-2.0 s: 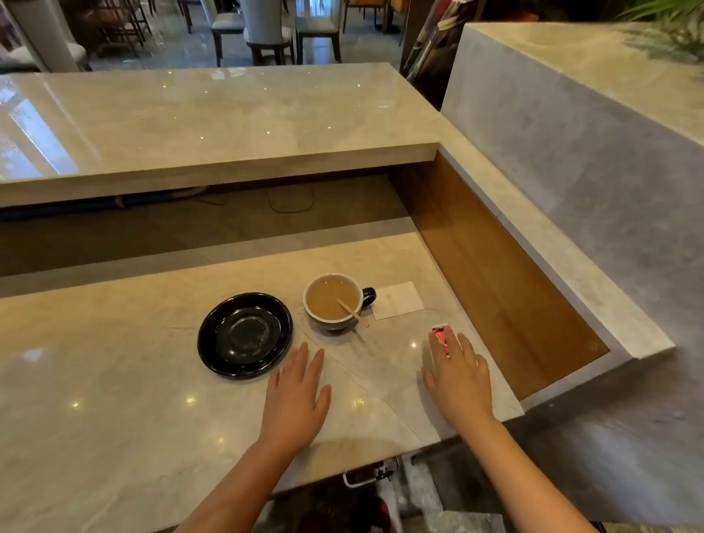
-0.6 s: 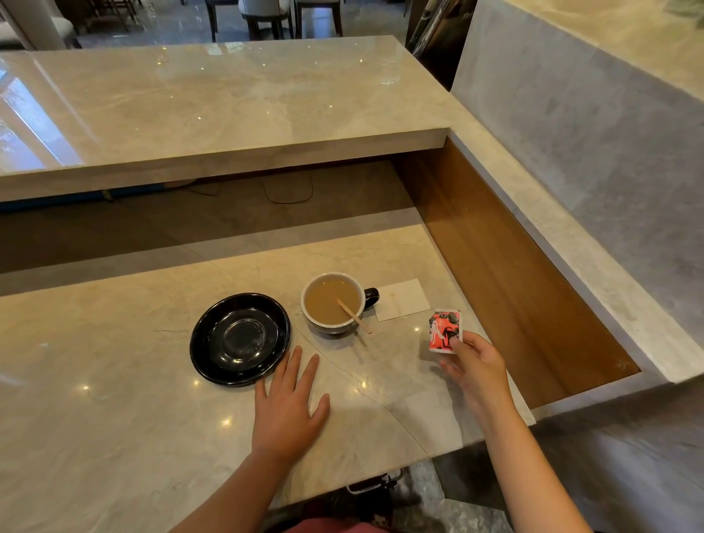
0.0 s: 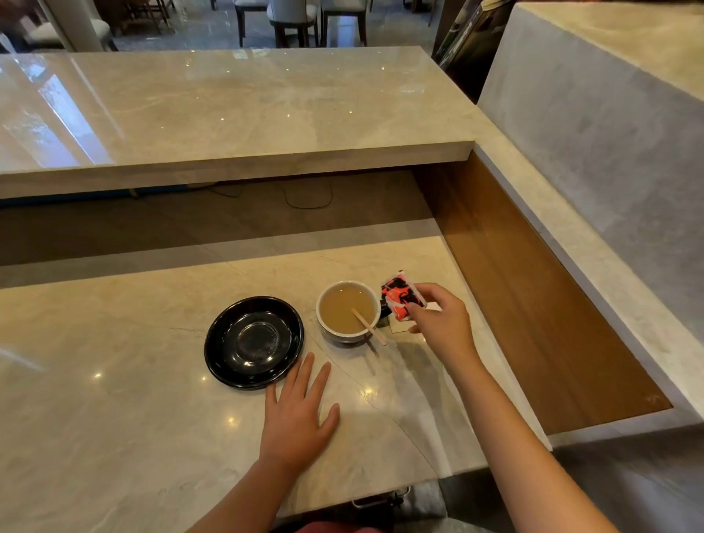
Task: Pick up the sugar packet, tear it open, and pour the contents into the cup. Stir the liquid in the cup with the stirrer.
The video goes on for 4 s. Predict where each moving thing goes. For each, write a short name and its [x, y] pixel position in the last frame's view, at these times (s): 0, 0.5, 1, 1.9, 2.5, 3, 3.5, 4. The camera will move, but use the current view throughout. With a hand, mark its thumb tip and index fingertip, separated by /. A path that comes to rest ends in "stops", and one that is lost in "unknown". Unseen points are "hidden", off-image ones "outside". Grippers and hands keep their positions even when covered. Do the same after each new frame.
red and black sugar packet: [401, 297] [363, 296] [372, 291] [470, 352] stops
wooden stirrer: [368, 326] [368, 326] [368, 326] [368, 326] [368, 326] [368, 326] [364, 328] [377, 293]
right hand: [410, 306]/[404, 290] [378, 294]/[367, 280] [388, 291]/[379, 288] [483, 354]/[474, 353] [479, 354]/[483, 345] [456, 376]/[464, 353] [367, 338]/[363, 329] [384, 290]/[380, 284]

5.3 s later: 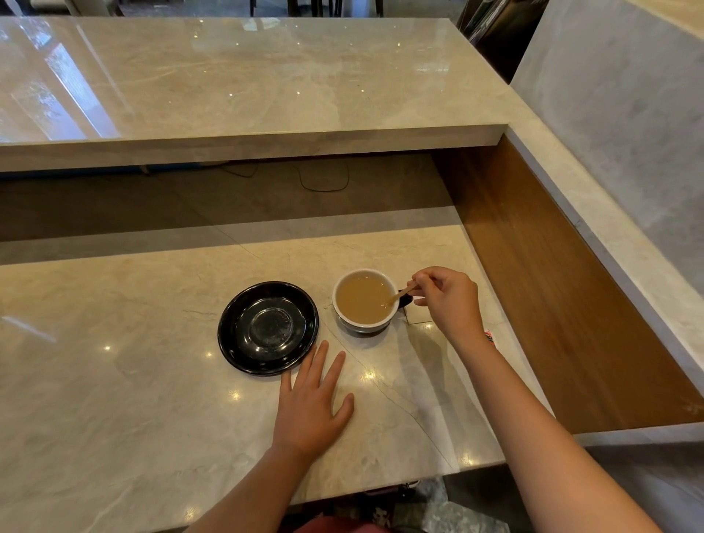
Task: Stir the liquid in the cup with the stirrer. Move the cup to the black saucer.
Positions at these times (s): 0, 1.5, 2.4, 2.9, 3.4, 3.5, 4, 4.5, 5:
wooden stirrer: [407, 290] [389, 290] [388, 294] [405, 290] [418, 299] [425, 299] [466, 294] [443, 316] [436, 330]
right hand: [422, 275]/[410, 282] [407, 280]/[395, 280] [405, 282]/[395, 283] [419, 282]/[407, 285] [450, 287]/[436, 289] [461, 288]/[447, 288] [498, 295]/[490, 285] [456, 332]/[448, 321] [450, 381]/[445, 363]

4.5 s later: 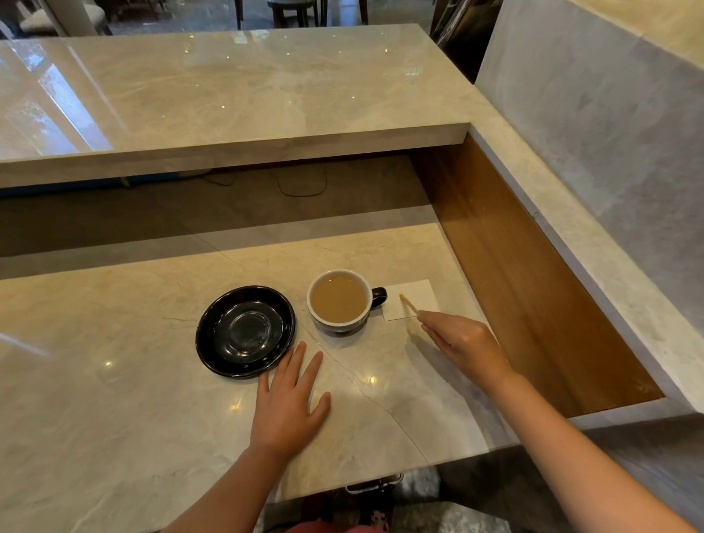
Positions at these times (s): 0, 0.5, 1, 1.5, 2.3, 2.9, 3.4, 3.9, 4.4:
wooden stirrer: [417, 312] [412, 326] stops
black cup with white rim: [340, 300] [340, 300] [340, 300] [340, 300] [340, 309] [273, 301] [236, 315] [237, 318] [237, 321]
left hand: [328, 391]/[316, 350] [328, 391]/[316, 349] [327, 392]/[317, 352] [320, 402]/[313, 357] [303, 418]/[302, 370] stops
right hand: [427, 326]/[420, 316] [425, 376]/[420, 358] [405, 348]/[407, 330] [331, 332]/[328, 267] [324, 342]/[322, 281] [255, 340]/[250, 269] [225, 350]/[213, 287] stops

